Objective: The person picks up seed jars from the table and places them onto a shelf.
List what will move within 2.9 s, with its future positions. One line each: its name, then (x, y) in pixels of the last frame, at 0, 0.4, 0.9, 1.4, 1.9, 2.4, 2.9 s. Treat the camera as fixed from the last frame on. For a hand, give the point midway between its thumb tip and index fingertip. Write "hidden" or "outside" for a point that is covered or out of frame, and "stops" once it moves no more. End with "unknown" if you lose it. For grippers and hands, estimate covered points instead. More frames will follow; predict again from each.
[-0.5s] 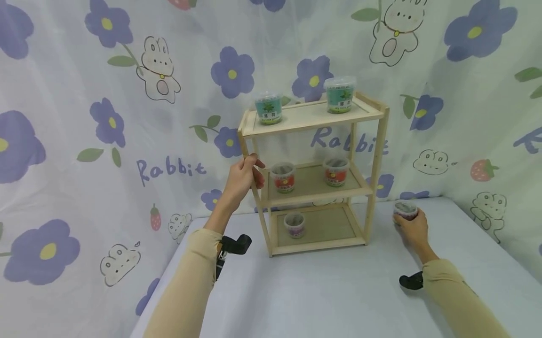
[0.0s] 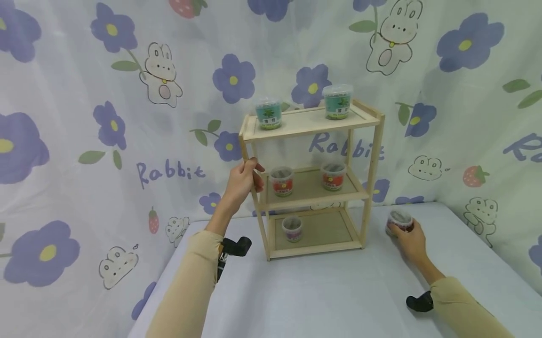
small seed jar with purple label: (400, 223) (392, 232) (357, 244) (331, 224) stops
left hand: (250, 165) (250, 164) (250, 164) (251, 164) (251, 164) (251, 165) (237, 197)
right hand: (394, 222) (387, 233) (351, 245) (323, 225) (324, 221) (328, 224) (369, 227)

